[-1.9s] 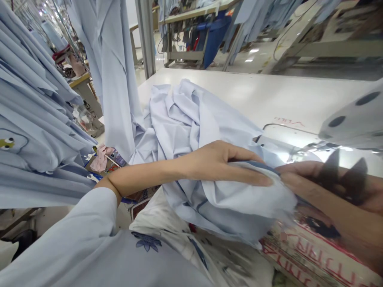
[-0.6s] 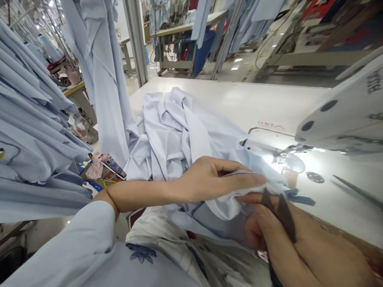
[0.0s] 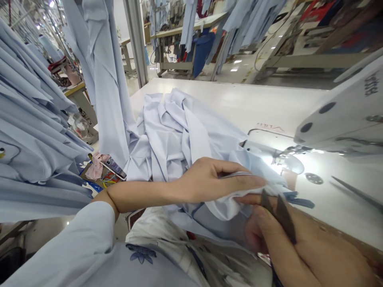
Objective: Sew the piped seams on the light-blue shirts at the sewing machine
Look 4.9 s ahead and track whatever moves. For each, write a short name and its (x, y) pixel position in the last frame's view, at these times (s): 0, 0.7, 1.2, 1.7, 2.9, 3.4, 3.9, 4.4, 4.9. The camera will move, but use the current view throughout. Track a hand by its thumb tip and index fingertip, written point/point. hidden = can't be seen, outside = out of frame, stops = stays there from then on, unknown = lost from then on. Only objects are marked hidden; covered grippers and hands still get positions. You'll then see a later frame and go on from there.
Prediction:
black scissors: (278, 222) (278, 218) (278, 221) (279, 221) hidden (273, 215) (276, 217) (281, 222) (280, 221)
left hand: (268, 181)/(255, 192) (273, 176)/(254, 192) (264, 178)/(258, 187) (264, 180)/(258, 189) (265, 177)/(255, 187) (267, 177)/(253, 187) (266, 176)/(255, 187) (269, 181)/(262, 189) (266, 181)/(260, 188)
right hand: (260, 211)/(252, 227) (260, 205)/(253, 221) (256, 209)/(244, 216) (257, 210)/(246, 220) unknown

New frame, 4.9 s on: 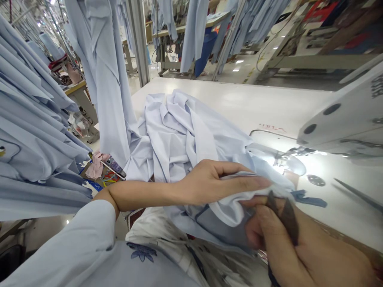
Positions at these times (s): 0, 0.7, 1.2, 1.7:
right hand: (259, 209)/(246, 213) (260, 203)/(255, 213) (260, 204)/(257, 219) (262, 207)/(259, 223)

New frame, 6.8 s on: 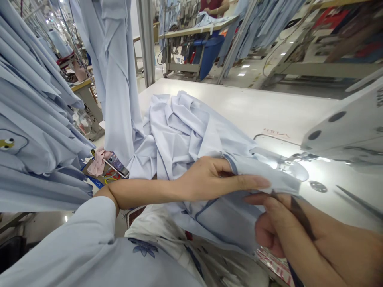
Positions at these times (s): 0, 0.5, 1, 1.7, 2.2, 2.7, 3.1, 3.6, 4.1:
left hand: (270, 183)/(263, 190) (271, 184)/(260, 190) (272, 184)/(261, 192) (277, 181)/(255, 192) (274, 183)/(258, 190) (273, 184)/(260, 192) (273, 184)/(261, 193) (276, 184)/(263, 195) (282, 184)/(260, 195)
right hand: (264, 209)/(263, 224) (262, 207)/(262, 224) (261, 205)/(253, 213) (266, 205)/(262, 221) unknown

